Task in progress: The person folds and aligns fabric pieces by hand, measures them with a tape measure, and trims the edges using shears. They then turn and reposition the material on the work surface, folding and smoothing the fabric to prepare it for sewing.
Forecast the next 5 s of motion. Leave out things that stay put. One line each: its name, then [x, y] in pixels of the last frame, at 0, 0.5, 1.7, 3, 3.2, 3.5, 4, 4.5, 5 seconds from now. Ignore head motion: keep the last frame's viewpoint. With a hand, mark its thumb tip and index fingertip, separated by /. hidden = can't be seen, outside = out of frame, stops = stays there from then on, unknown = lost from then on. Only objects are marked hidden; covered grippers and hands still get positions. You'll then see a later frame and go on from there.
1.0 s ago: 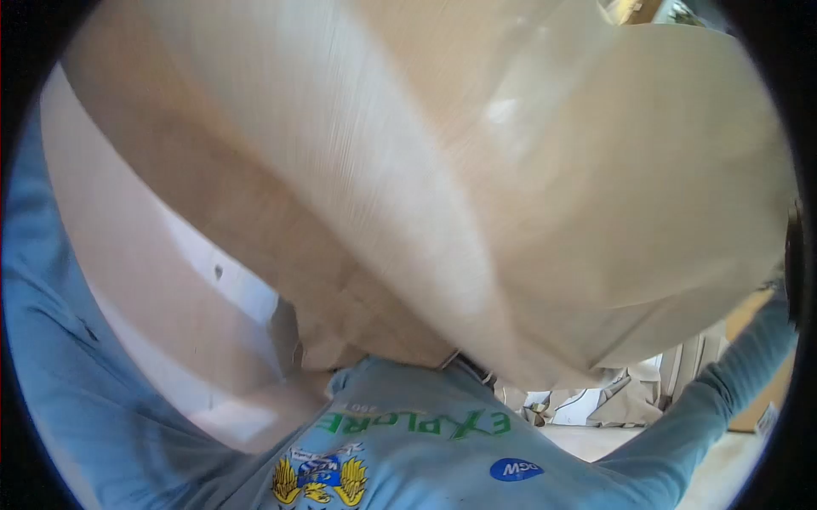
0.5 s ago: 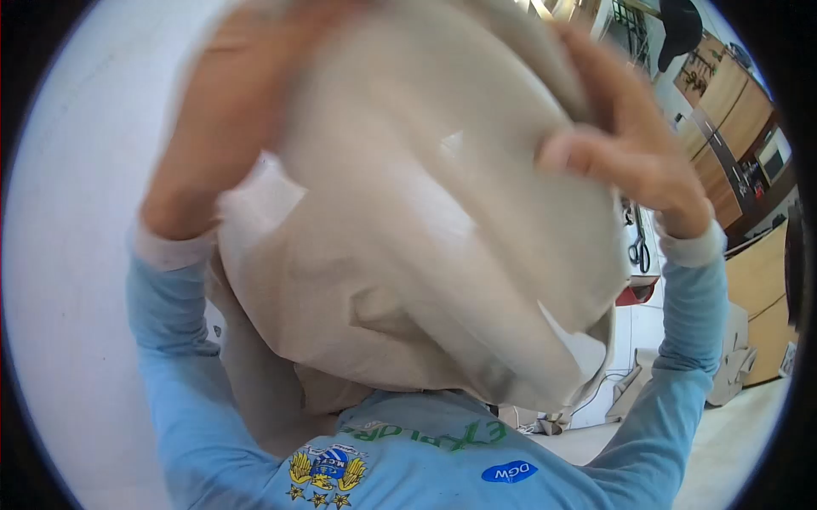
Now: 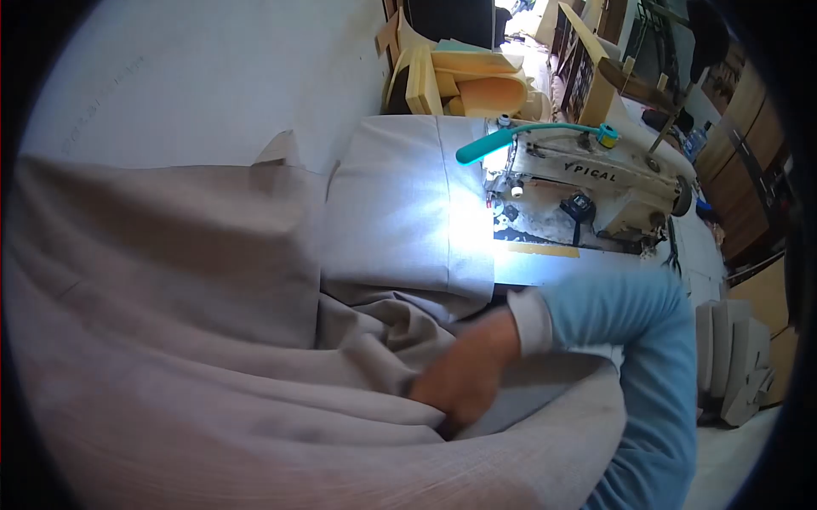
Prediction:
large beige fabric cover: [313, 351] [252, 202] [392, 238] [369, 245] [389, 265] [386, 291] [398, 292] [406, 291] [407, 286]
left hand: [135, 141]/[126, 116] [73, 179]/[49, 132] [318, 158]/[319, 150] [252, 274]/[233, 259] [298, 343]/[289, 334] [311, 365]/[309, 364] [354, 245]/[344, 220] [357, 264]/[347, 252] [364, 222]/[358, 232]
right hand: [426, 364]/[391, 336] [308, 26]/[297, 15] [450, 326]/[444, 314] [506, 336]/[500, 320] [509, 327]/[506, 308] [511, 333]/[512, 316] [513, 315]/[514, 302] [530, 306]/[530, 299] [618, 295]/[621, 287]

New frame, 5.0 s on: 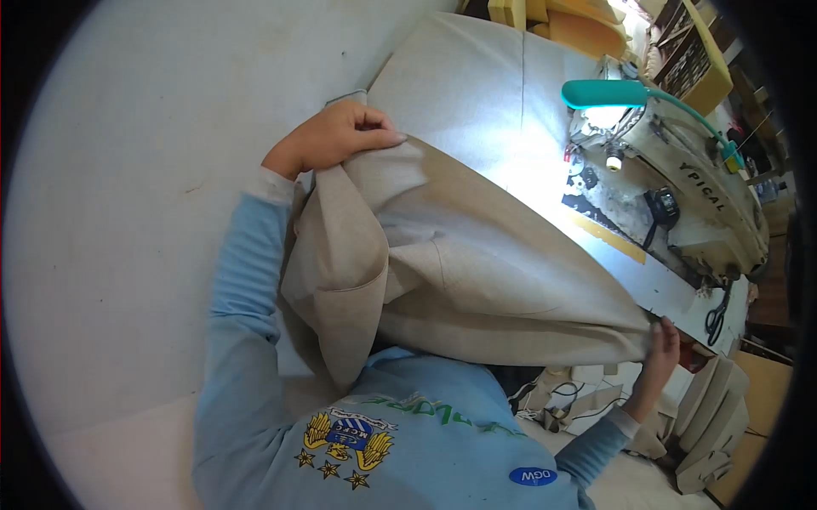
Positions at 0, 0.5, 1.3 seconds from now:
large beige fabric cover: [440, 229] [433, 224] [414, 224]
left hand: [402, 138]/[392, 149] [417, 159]/[403, 139] [253, 121]/[244, 113]
right hand: [662, 326]/[667, 317] [527, 230]/[536, 218] [594, 220]/[594, 217]

